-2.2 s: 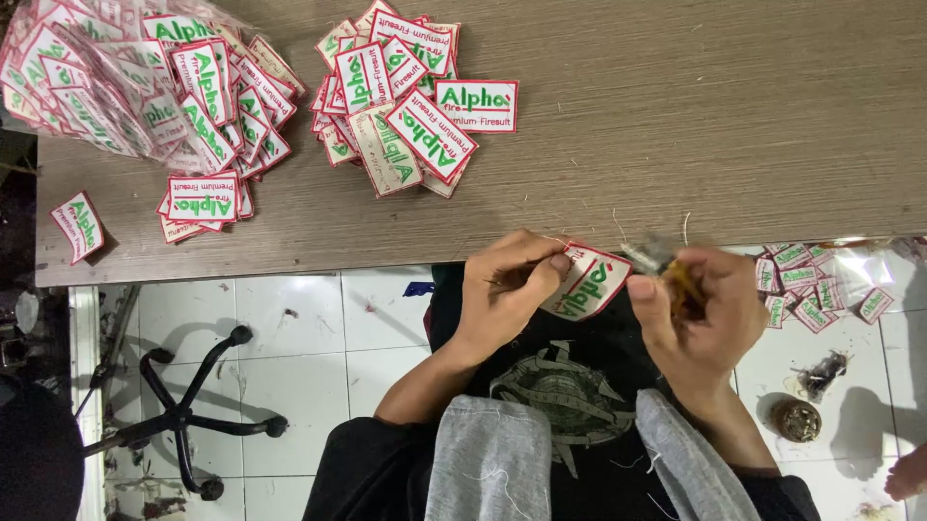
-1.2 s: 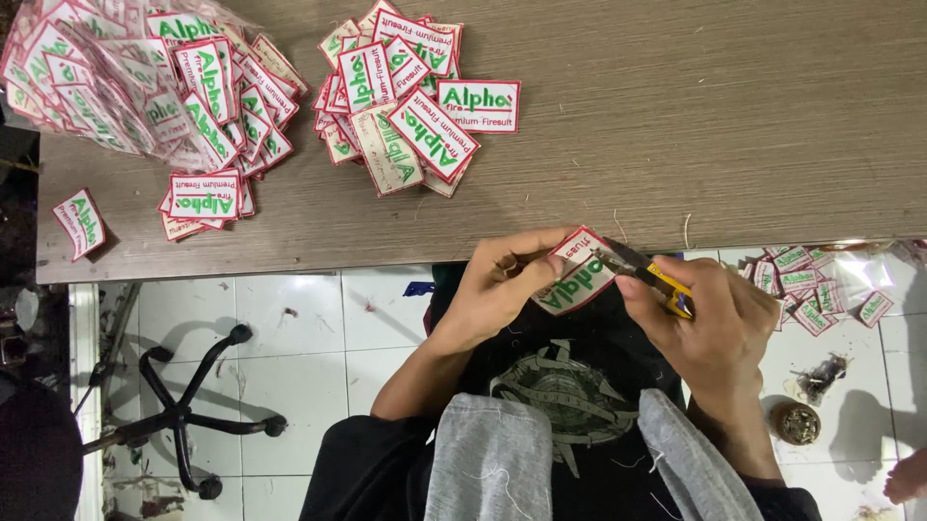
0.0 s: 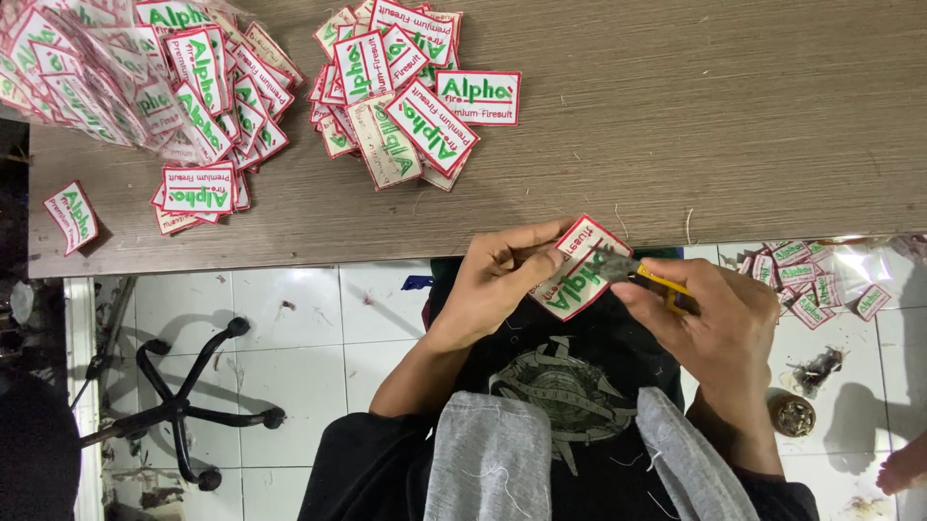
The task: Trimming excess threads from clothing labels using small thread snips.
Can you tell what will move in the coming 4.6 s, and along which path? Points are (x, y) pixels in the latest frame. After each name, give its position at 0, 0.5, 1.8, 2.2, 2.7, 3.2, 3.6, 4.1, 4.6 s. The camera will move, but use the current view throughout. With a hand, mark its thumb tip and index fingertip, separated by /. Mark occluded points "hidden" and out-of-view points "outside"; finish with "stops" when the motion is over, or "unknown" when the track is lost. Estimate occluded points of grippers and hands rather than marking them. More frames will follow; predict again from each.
yellow-handled thread snips: (645, 275) (619, 298) (659, 261) (665, 258) (666, 254) (686, 246) (666, 236) (640, 267) (630, 272)
red-bordered Alpho label: (578, 269) (583, 265) (599, 272) (603, 274) (603, 266) (625, 248) (606, 245) (600, 223) (603, 226)
left hand: (562, 254)/(579, 221) (564, 248)/(575, 202) (579, 245)/(588, 236) (592, 249)/(594, 240) (608, 267)/(598, 237) (585, 248)/(585, 246) (574, 239)/(578, 248) (566, 244)/(575, 239) (568, 250)/(574, 245)
right hand: (620, 289)/(654, 269) (594, 308)/(614, 293) (628, 249)/(636, 275) (633, 245)/(632, 266) (633, 243)/(632, 261) (656, 235)/(648, 251) (625, 233)/(661, 227) (616, 268)/(654, 267) (610, 276)/(642, 275)

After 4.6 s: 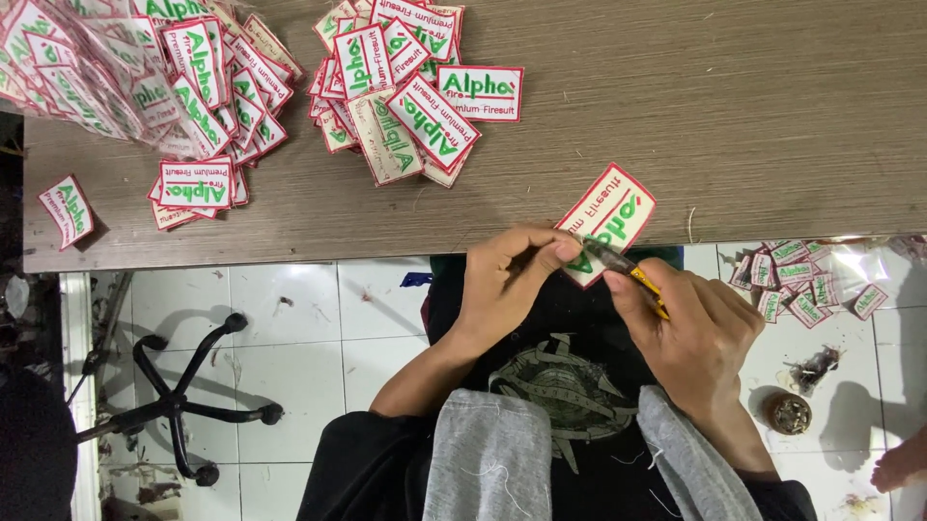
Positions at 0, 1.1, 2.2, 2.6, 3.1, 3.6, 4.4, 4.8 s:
yellow-handled thread snips: (630, 271) (629, 281) (756, 253) (785, 249) (672, 258) (640, 253) (660, 261) (662, 252)
red-bordered Alpho label: (604, 224) (620, 213) (610, 237) (634, 221) (558, 264) (555, 272) (561, 269) (592, 261)
left hand: (569, 248)/(574, 243) (547, 276)/(545, 283) (546, 257)/(558, 262) (501, 240)/(497, 205) (568, 250)/(570, 227) (573, 260)/(560, 281) (575, 253)/(567, 273) (598, 258)/(591, 244)
right hand: (611, 275)/(642, 274) (605, 286)/(637, 281) (659, 240)/(713, 263) (688, 230)/(736, 254) (670, 279)/(662, 239) (618, 269)/(655, 245) (643, 271)/(672, 257) (620, 255)/(646, 233)

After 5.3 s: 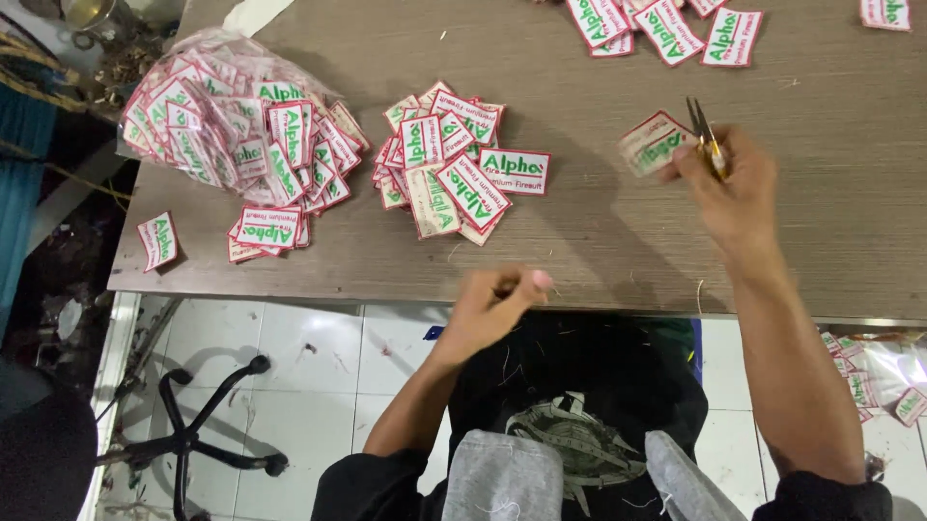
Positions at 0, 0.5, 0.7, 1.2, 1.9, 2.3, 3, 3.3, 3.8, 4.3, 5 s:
yellow-handled thread snips: (707, 140) (656, 195) (663, 225) (726, 237) (759, 256) (618, 355) (699, 296) (671, 307) (631, 299) (621, 306) (619, 374)
red-bordered Alpho label: (656, 145) (672, 95) stops
red-bordered Alpho label: (514, 172) (514, 172) (526, 170) (642, 249) (674, 252) (559, 286) (584, 331) (567, 294) (581, 289) (583, 303) (584, 288)
left hand: (543, 283)/(543, 309) (508, 187)/(517, 156) (525, 159)/(523, 149) (570, 328)/(573, 324) (493, 253)/(481, 222) (552, 277)/(559, 273) (572, 318)/(567, 334) (546, 289)/(554, 282) (564, 288)/(582, 270) (569, 296)/(578, 306) (584, 302)/(591, 295)
right hand: (679, 147)/(680, 142) (629, 191)/(637, 209) (634, 213)/(635, 221) (680, 232)/(683, 268) (714, 244)/(724, 290) (610, 341)/(578, 320) (642, 286)/(635, 286) (658, 313)/(663, 292) (619, 306)/(641, 283) (616, 303)/(620, 290) (611, 329)/(599, 327)

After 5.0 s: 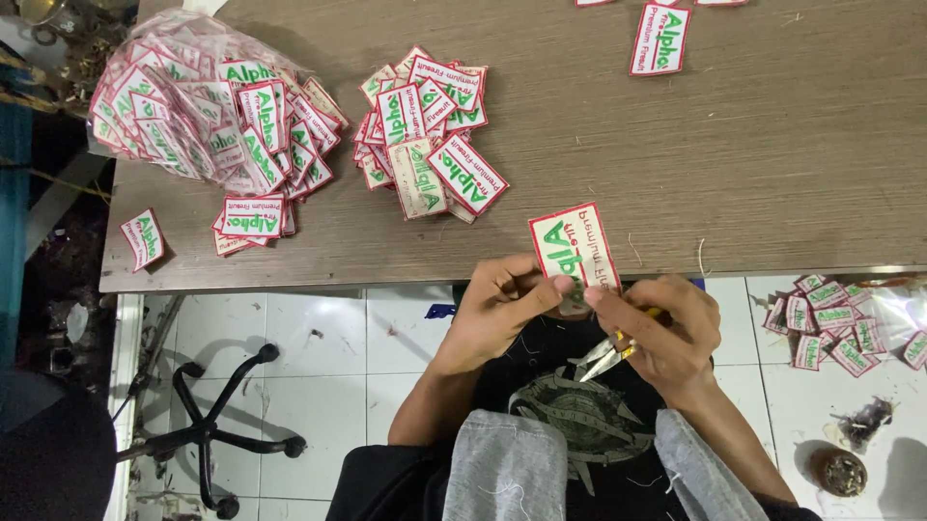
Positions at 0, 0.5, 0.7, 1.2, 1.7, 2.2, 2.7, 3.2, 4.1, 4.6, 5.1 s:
yellow-handled thread snips: (616, 344) (677, 336) (655, 287) (639, 280) (656, 279) (643, 274) (675, 274) (635, 286) (664, 279) (803, 242) (649, 286)
red-bordered Alpho label: (575, 258) (544, 233) (543, 232) (546, 261) (540, 260) (545, 264) (546, 265) (549, 252) (571, 256) (572, 256) (554, 246)
left hand: (576, 273)/(583, 264) (542, 249)/(547, 237) (540, 251)/(549, 229) (566, 284)/(563, 279) (561, 277)/(558, 254) (569, 280)/(561, 262) (567, 279)/(572, 264) (568, 272)/(556, 259) (593, 281)/(579, 261) (580, 279)/(571, 257) (561, 268)/(550, 249)
right hand: (606, 298)/(593, 297) (652, 394)/(654, 289) (631, 303)/(648, 264) (623, 288)/(648, 268) (630, 291)/(660, 268) (622, 282)/(654, 263) (654, 280)/(672, 262) (617, 294)/(644, 284) (605, 263)/(622, 264) (785, 219)/(750, 237) (629, 296)/(635, 306)

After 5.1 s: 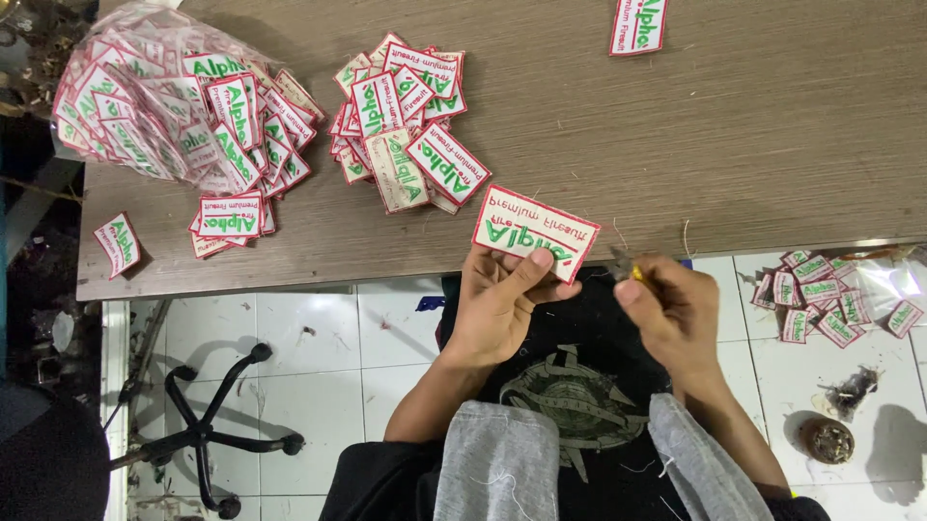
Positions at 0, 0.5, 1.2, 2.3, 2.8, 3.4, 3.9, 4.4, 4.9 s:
yellow-handled thread snips: (633, 271) (626, 256) (682, 255) (645, 279) (633, 267) (634, 269) (635, 284) (658, 258) (631, 262)
red-bordered Alpho label: (536, 234) (546, 239) (542, 236) (553, 264) (568, 281) (559, 281) (563, 274) (560, 270) (558, 257)
left hand: (543, 256)/(532, 238) (554, 260)/(541, 240) (553, 258)/(544, 237) (554, 278)/(557, 268) (566, 296)/(575, 276) (554, 291)/(565, 272) (556, 287)/(563, 266) (554, 280)/(557, 264) (558, 264)/(562, 247)
right hand: (614, 282)/(620, 291) (623, 257)/(618, 284) (637, 243)/(626, 254) (614, 287)/(649, 265) (607, 274)/(640, 249) (608, 287)/(644, 259) (603, 303)/(634, 272) (664, 275)/(649, 262) (630, 270)/(627, 264)

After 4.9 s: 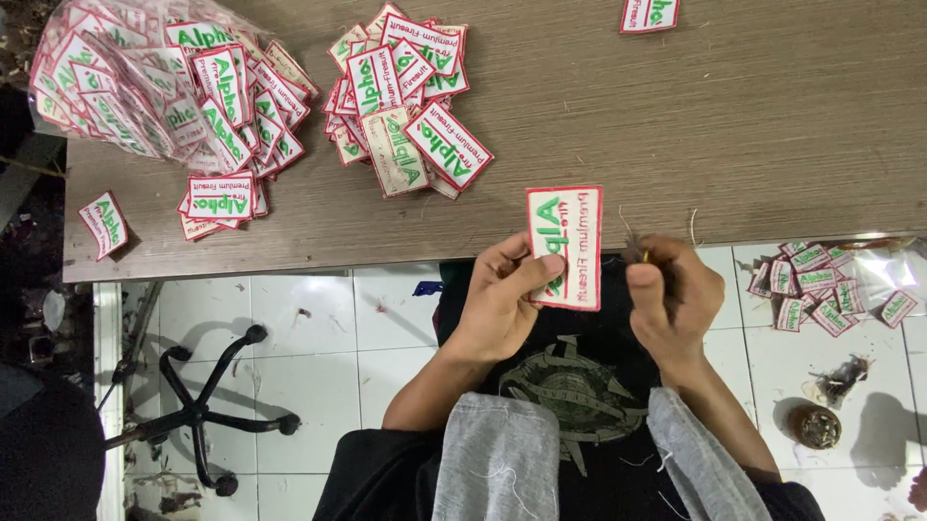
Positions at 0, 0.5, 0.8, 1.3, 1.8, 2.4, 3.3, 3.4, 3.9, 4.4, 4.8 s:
yellow-handled thread snips: (640, 253) (650, 259) (672, 268) (677, 285) (670, 278) (624, 269) (622, 275) (622, 277) (666, 272) (631, 281) (627, 279)
red-bordered Alpho label: (565, 247) (554, 233) (575, 295) (577, 287) (579, 276) (578, 278) (574, 291) (574, 292) (575, 291) (582, 280) (588, 284)
left hand: (565, 255)/(570, 237) (564, 254)/(555, 226) (576, 293)/(577, 290) (572, 269)/(568, 236) (558, 250)/(563, 236) (557, 249)/(564, 238) (568, 255)/(569, 244) (568, 257)/(569, 246) (558, 256)/(564, 250) (553, 253)/(545, 209) (556, 257)/(546, 208)
right hand: (639, 261)/(635, 255) (670, 262)/(626, 261) (634, 302)/(638, 281) (609, 267)/(648, 290) (666, 284)/(654, 267) (595, 267)/(636, 250) (604, 277)/(634, 261) (604, 278)/(634, 262) (643, 281)/(687, 263) (608, 286)/(646, 271) (611, 284)/(646, 270)

